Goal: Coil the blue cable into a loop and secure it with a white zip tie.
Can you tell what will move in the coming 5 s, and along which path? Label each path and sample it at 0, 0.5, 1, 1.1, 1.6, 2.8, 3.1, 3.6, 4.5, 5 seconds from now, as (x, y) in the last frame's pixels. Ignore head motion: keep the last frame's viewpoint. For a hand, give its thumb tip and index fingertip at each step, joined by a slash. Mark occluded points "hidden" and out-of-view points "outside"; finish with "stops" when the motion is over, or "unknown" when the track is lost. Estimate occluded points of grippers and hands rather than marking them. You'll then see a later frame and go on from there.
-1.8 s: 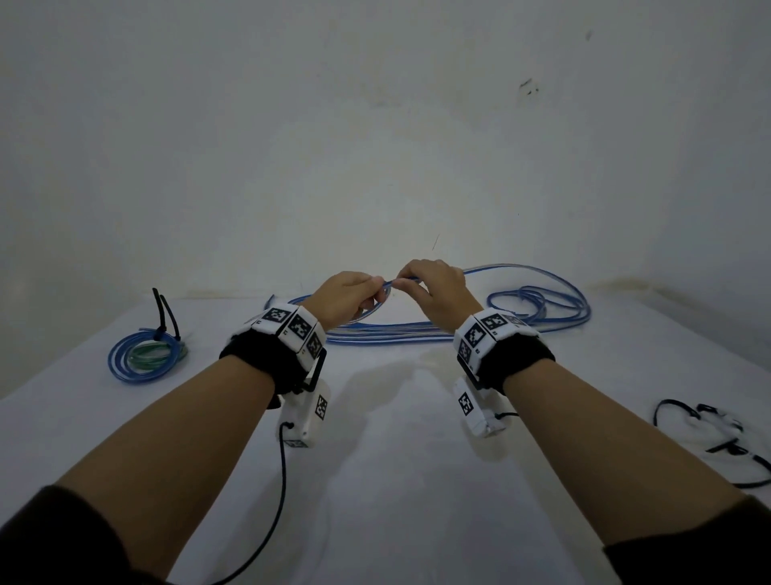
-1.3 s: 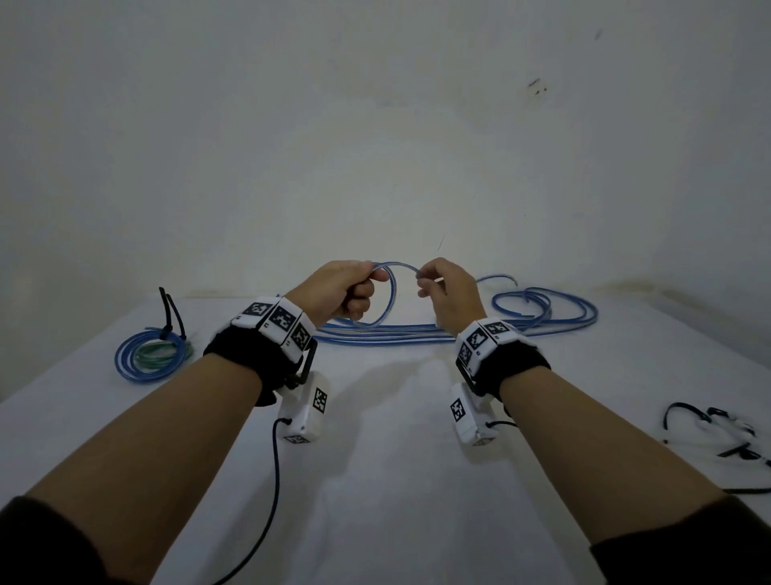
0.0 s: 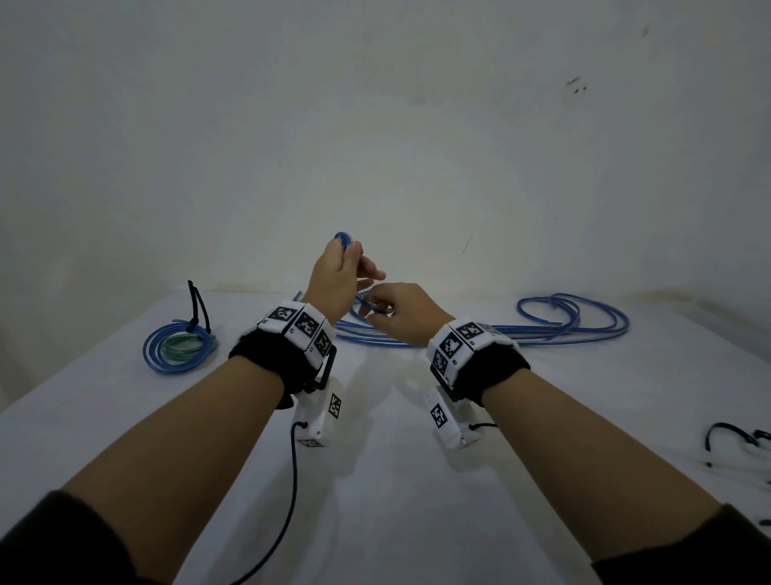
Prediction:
blue cable: (352, 275) (375, 291) (380, 295) (379, 294) (365, 297) (361, 243) (350, 241) (362, 275) (373, 297) (361, 258)
left hand: (352, 242)/(361, 257) (362, 267)/(366, 289) (377, 282)/(384, 311) (375, 278)/(378, 309) (355, 269)/(359, 294) (352, 217)/(364, 224) (354, 228)/(366, 234) (366, 282)/(364, 292) (381, 267)/(363, 293) (344, 228)/(356, 247)
right hand: (374, 313)/(366, 314) (393, 295)/(396, 288) (394, 284)/(398, 286) (393, 284)/(398, 289) (406, 281)/(401, 287) (410, 279)/(399, 285) (381, 294)/(384, 297) (387, 303)/(387, 294) (414, 282)/(415, 288) (436, 306)/(436, 301)

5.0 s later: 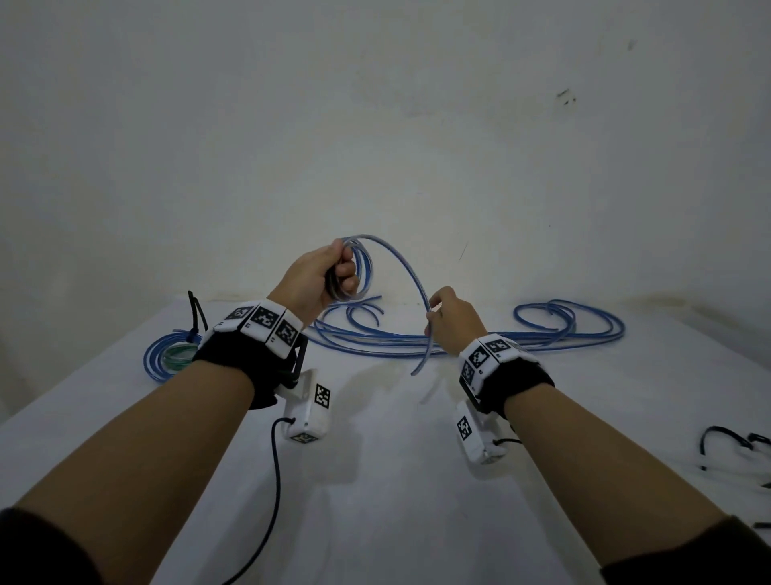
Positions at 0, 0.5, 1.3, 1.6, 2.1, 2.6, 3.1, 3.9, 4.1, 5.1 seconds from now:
blue cable: (357, 268) (352, 266) (377, 273) (380, 298) (421, 319) (503, 309) (658, 366) (690, 391) (667, 381) (447, 328)
white zip tie: hidden hidden hidden hidden hidden hidden hidden hidden (730, 458) (481, 276)
left hand: (339, 239)/(351, 257) (343, 245)/(356, 246) (374, 262)/(393, 271) (379, 259)/(392, 282) (414, 268)/(426, 294) (492, 272)/(502, 295) (650, 319)/(658, 342) (683, 346)/(694, 369) (660, 336)/(670, 359) (439, 281)/(442, 301)
right hand: (431, 314)/(432, 309) (384, 333)/(380, 329) (366, 302)/(387, 309) (390, 269)/(379, 251) (428, 272)/(419, 281) (515, 271)/(504, 273) (671, 314)/(669, 320) (747, 472)/(736, 464) (739, 446)/(738, 448) (469, 295)/(459, 291)

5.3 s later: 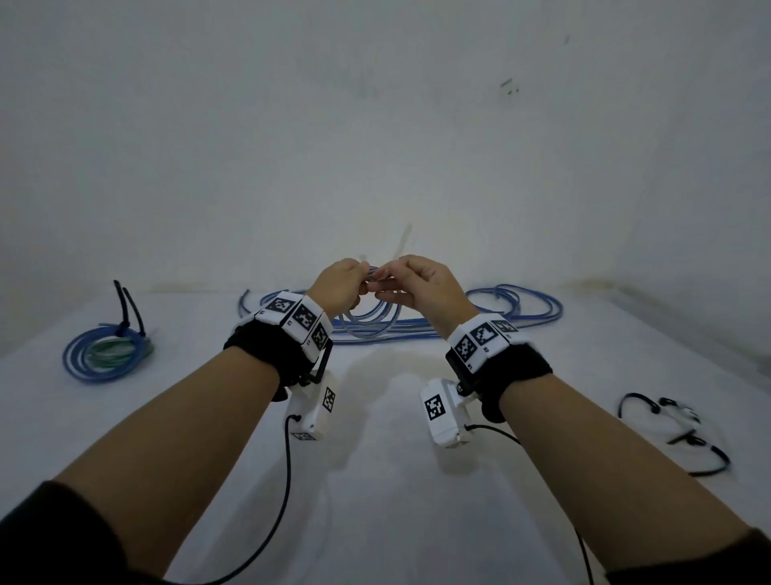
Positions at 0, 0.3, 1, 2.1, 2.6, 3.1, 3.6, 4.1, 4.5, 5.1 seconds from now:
blue cable: (371, 308) (350, 297) (338, 298) (344, 304) (365, 319) (361, 323) (365, 327) (366, 332) (372, 329) (378, 330)
white zip tie: (399, 247) (369, 246) (351, 272) (359, 276) (385, 301) (380, 303) (385, 301) (384, 290) (394, 299) (394, 290)
left hand: (366, 262)/(368, 282) (348, 259)/(357, 274) (339, 260)/(336, 255) (351, 270)/(353, 270) (374, 297)/(378, 298) (372, 291)/(374, 293) (374, 296)/(382, 296) (370, 284)/(380, 293) (390, 296)/(389, 302) (384, 293)/(388, 300)
right hand: (389, 266)/(379, 279) (373, 253)/(374, 264) (359, 263)/(362, 276) (367, 267)/(369, 282) (381, 268)/(381, 271) (381, 279)/(381, 289) (389, 278)/(387, 289) (393, 266)/(390, 283) (393, 284)/(393, 290) (393, 278)/(392, 285)

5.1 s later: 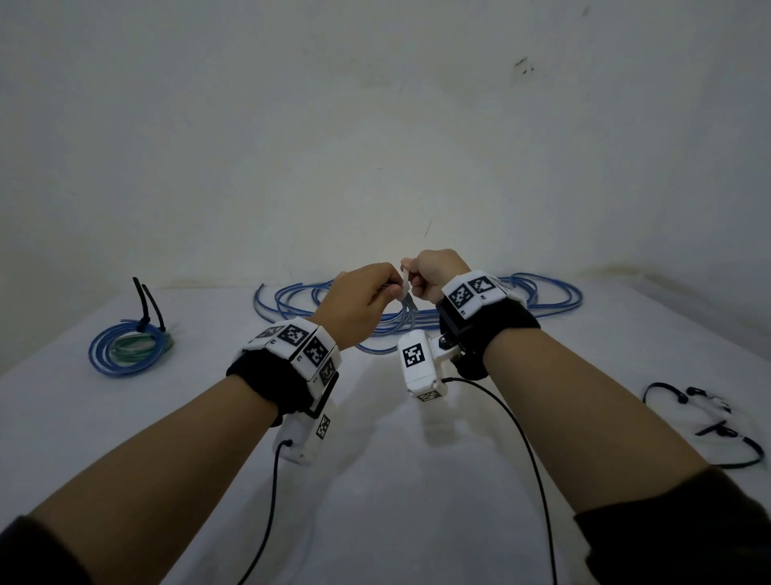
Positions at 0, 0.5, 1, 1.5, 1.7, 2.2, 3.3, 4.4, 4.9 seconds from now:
blue cable: (389, 321) (356, 299) (316, 299) (187, 318) (122, 332) (92, 363) (97, 368) stops
white zip tie: (405, 280) (365, 266) (321, 264) (205, 278) (142, 291) (107, 330) (121, 337) stops
blue cable: hidden hidden hidden hidden hidden hidden (362, 339) (349, 246) (369, 194)
left hand: (395, 283)/(399, 291) (358, 263)/(364, 266) (308, 266)/(326, 261) (187, 278)/(198, 279) (124, 297)/(129, 296) (57, 315)/(59, 328) (318, 294)/(317, 296) (326, 254)/(331, 264) (318, 223)/(324, 248)
right hand: (404, 268)/(403, 275) (389, 241)/(387, 256) (321, 267)/(320, 277) (219, 286)/(225, 284) (163, 304)/(167, 306) (120, 347)/(133, 348) (359, 341)/(357, 337) (361, 245)/(361, 242) (415, 225)/(416, 232)

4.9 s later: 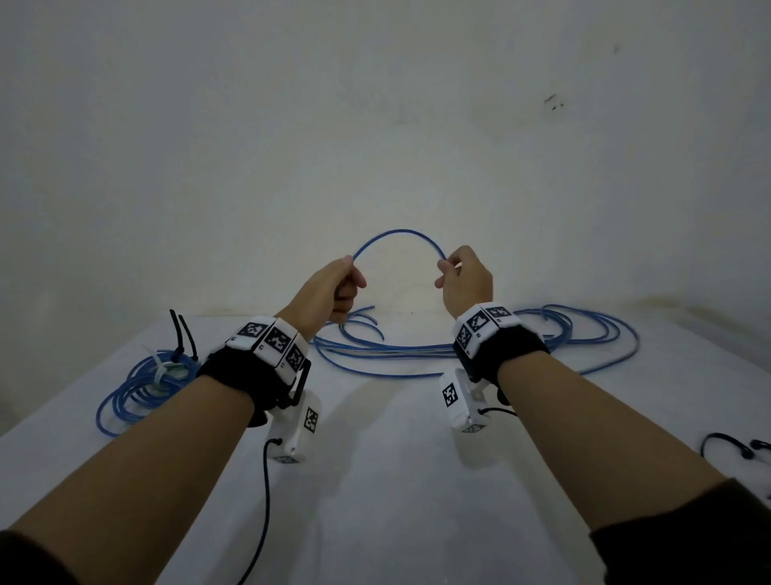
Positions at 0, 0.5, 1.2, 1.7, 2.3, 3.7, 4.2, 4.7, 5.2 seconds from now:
blue cable: (402, 232) (368, 273) (365, 309) (368, 311) (359, 315) (330, 254) (331, 283) (315, 292) (343, 302)
left hand: (352, 260)/(358, 285) (369, 267)/(384, 263) (356, 289)/(351, 312) (363, 284)/(371, 325) (356, 298)/(370, 315) (305, 231)/(315, 240) (323, 245)/(334, 258) (332, 279)/(330, 296) (329, 282)/(335, 303)
right hand: (447, 260)/(448, 267) (393, 312)/(373, 302) (376, 301)/(381, 301) (382, 300)/(377, 307) (369, 297)/(367, 304) (383, 307)/(375, 306) (363, 313)/(357, 322) (373, 313)/(378, 312) (376, 299)/(371, 305)

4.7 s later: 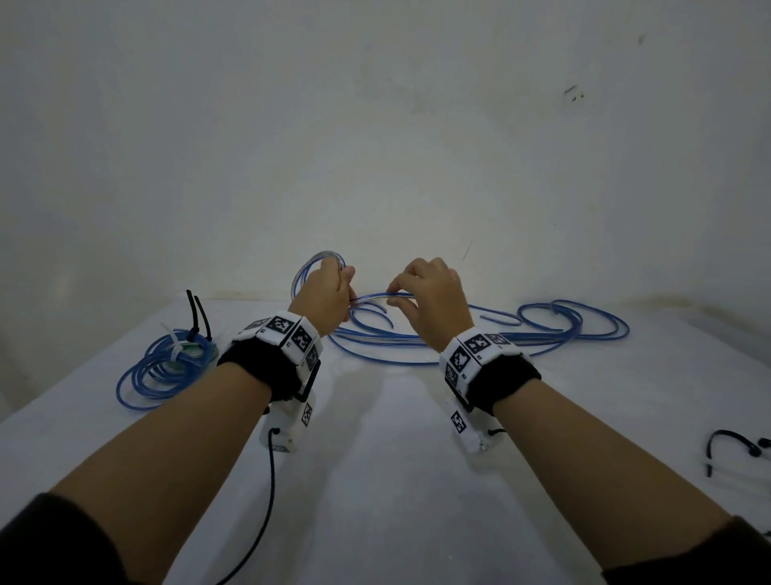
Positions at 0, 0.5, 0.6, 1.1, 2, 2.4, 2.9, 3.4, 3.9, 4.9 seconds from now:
blue cable: (331, 277) (358, 288) (352, 289) (359, 305) (358, 279) (348, 245) (342, 243) (347, 244) (355, 246) (376, 318)
left hand: (348, 264)/(346, 281) (345, 268)/(350, 288) (340, 258)/(349, 278) (357, 280)/(358, 305) (339, 243)/(338, 269) (321, 222)/(330, 234) (328, 216)/(340, 226) (325, 217)/(341, 226) (342, 216)/(356, 223) (380, 284)/(378, 310)
right hand: (387, 300)/(392, 299) (391, 286)/(385, 292) (384, 288)/(379, 295) (372, 297)/(376, 312) (438, 271)/(436, 273) (430, 266)/(425, 269) (387, 295)/(394, 289) (430, 290)/(429, 294) (420, 308)/(409, 303) (388, 287)/(390, 297)

